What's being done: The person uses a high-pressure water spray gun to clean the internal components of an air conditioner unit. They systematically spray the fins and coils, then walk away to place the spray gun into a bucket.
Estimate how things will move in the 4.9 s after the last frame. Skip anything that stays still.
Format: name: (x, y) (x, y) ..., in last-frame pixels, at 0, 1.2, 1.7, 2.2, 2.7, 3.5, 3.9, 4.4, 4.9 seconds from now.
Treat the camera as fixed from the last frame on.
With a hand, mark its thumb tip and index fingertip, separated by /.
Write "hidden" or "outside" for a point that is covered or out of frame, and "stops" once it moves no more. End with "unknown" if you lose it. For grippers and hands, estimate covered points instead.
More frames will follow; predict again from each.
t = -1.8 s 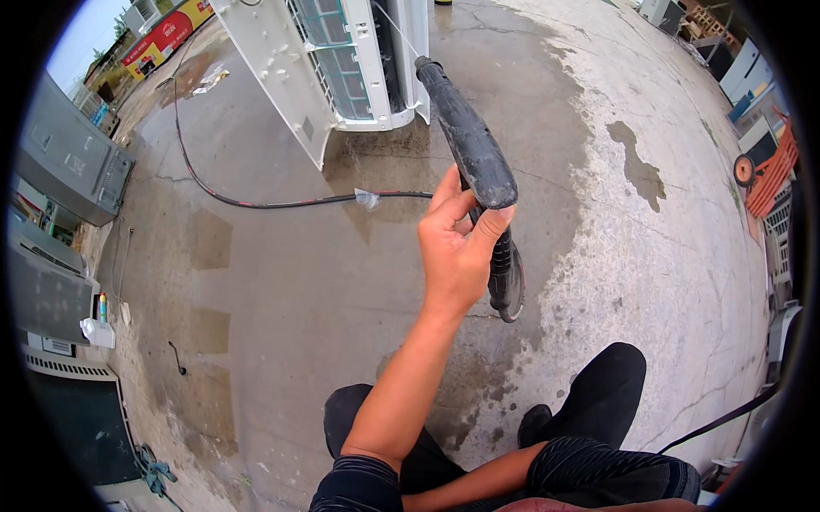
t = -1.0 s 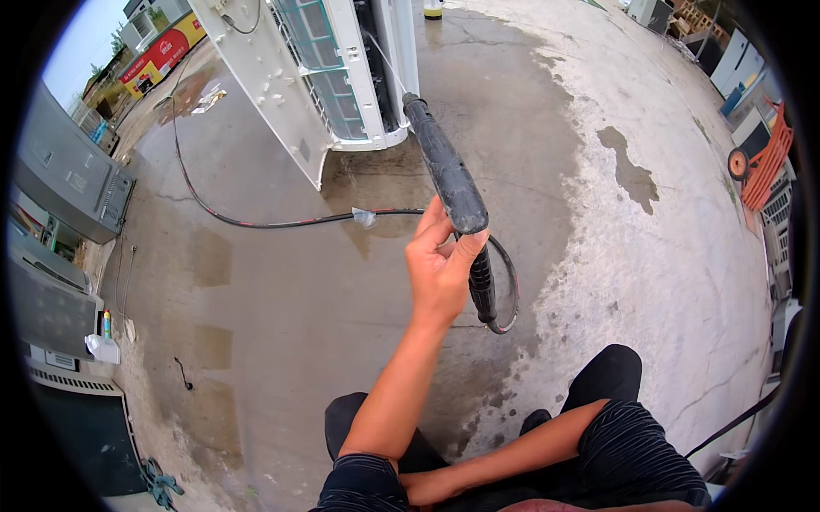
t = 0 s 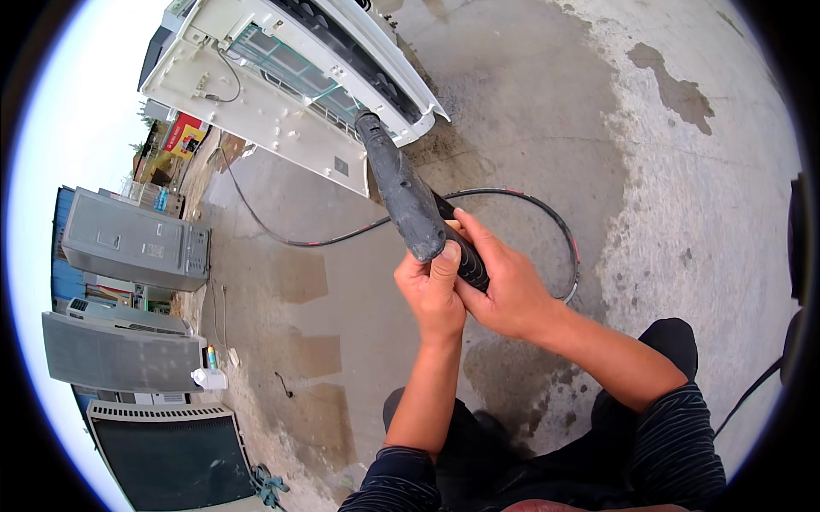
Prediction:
black pressure washer spray gun: (413, 207) (421, 202) (422, 198) (422, 198) stops
left hand: (447, 245)/(454, 225) (447, 234)/(462, 216) (447, 230)/(462, 213) (444, 228)/(455, 209) (451, 225)/(465, 214) (444, 225)/(462, 214) unknown
right hand: (450, 280)/(464, 212) (450, 270)/(470, 209) (451, 265)/(470, 210) (454, 263)/(469, 211) stops

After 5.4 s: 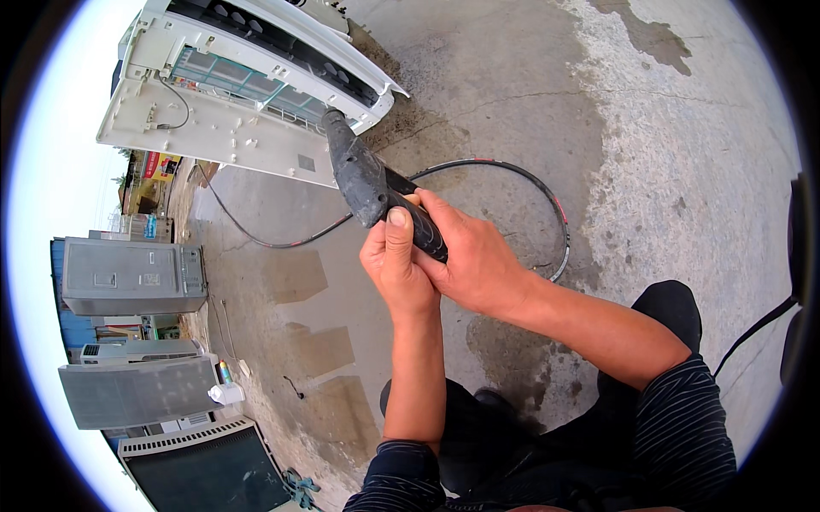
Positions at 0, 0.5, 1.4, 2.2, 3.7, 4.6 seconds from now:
black pressure washer spray gun: (365, 186) (367, 185) (374, 183) (372, 185) (395, 169) (397, 149)
left hand: (393, 210)/(417, 199) (393, 209)/(418, 199) (392, 209)/(419, 199) (390, 214)/(416, 200) (403, 213)/(425, 189) (415, 190)/(432, 170)
right hand: (408, 249)/(419, 201) (412, 249)/(424, 195) (413, 242)/(423, 203) (418, 248)/(429, 203) (433, 251)/(444, 194) (441, 232)/(449, 186)

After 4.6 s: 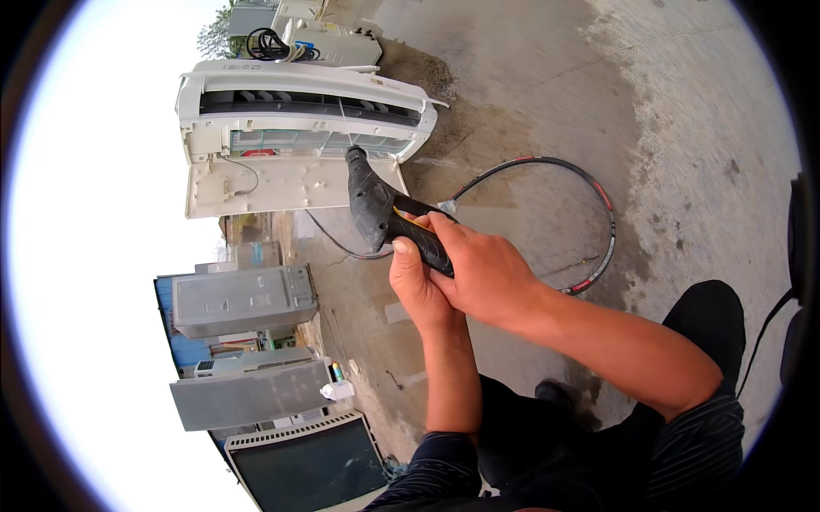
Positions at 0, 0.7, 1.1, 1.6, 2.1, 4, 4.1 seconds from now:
black pressure washer spray gun: (381, 211) (400, 188) (425, 151) (425, 159) (427, 158) (447, 150) (448, 149)
left hand: (391, 244)/(417, 216) (426, 250)/(446, 217) (512, 276)/(527, 270) (512, 276)/(526, 271) (518, 273)/(531, 268) (533, 276)/(545, 274) (533, 276)/(545, 274)
right hand: (429, 266)/(436, 224) (439, 234)/(440, 199) (454, 202)/(462, 188) (455, 208)/(466, 199) (455, 204)/(471, 202) (475, 192)/(492, 195) (475, 192)/(492, 194)

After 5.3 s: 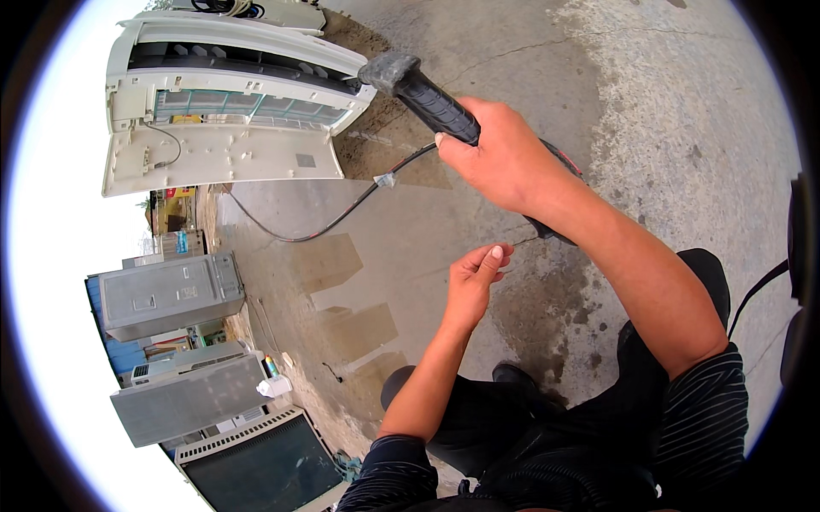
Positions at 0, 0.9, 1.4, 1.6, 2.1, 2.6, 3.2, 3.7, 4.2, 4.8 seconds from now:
black pressure washer spray gun: (418, 91) (417, 90) (416, 90) (411, 95) (402, 107) (405, 106) (406, 107) (400, 106) (401, 118) (396, 117)
right hand: (447, 142)/(465, 146) (448, 142)/(468, 148) (447, 141)/(465, 148) (443, 146)/(461, 151) (434, 157)/(449, 156) (436, 155)/(450, 155) (436, 156)/(449, 151) (432, 156)/(447, 151) (435, 167)/(446, 155) (429, 165)/(437, 154)

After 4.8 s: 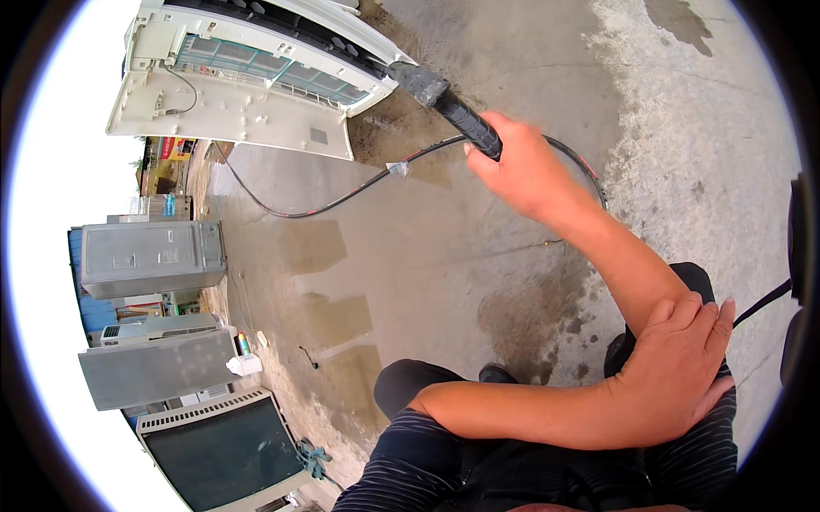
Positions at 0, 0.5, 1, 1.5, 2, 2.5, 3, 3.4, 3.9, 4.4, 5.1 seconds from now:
black pressure washer spray gun: (445, 101) (450, 86) (438, 71) (383, 4) (338, 69) (290, 56) (278, 58) (292, 48) (304, 42) (321, 38) (324, 61)
left hand: (717, 382)/(724, 322) (743, 423)/(744, 406) unknown
right hand: (470, 152)/(476, 144) (477, 141)/(482, 129) (462, 127)/(466, 111) (407, 76)/(412, 68) (382, 144)/(384, 98) (351, 164)/(358, 110) (342, 168)/(350, 113) (359, 156)/(370, 111) (366, 149)/(382, 112) (381, 139)/(395, 102) (383, 150)/(393, 105)

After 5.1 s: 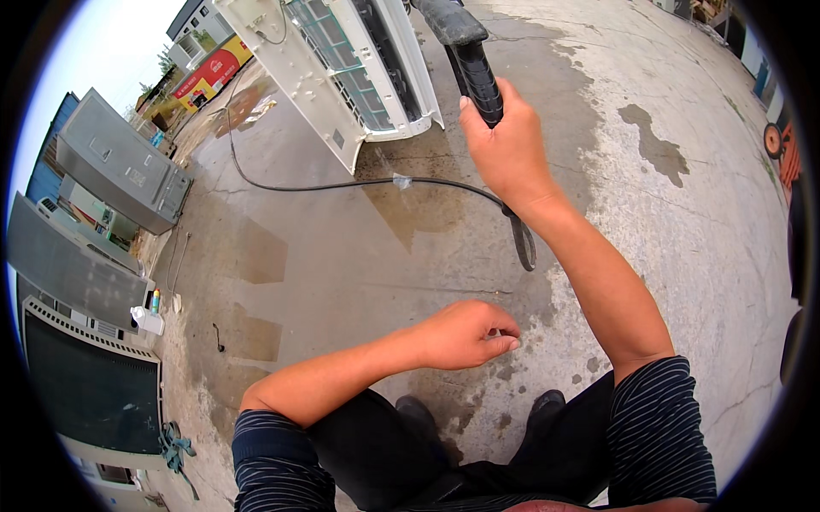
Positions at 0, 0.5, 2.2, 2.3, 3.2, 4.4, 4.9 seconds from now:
black pressure washer spray gun: (464, 47) (462, 53) (461, 114) (461, 118) (461, 154) (463, 136) (451, 141)
right hand: (466, 104)/(475, 93) (464, 110)/(475, 100) (468, 156)/(478, 154) (469, 161)/(480, 159) (475, 191)/(484, 182) (475, 169)/(486, 172) (467, 175)/(478, 178)

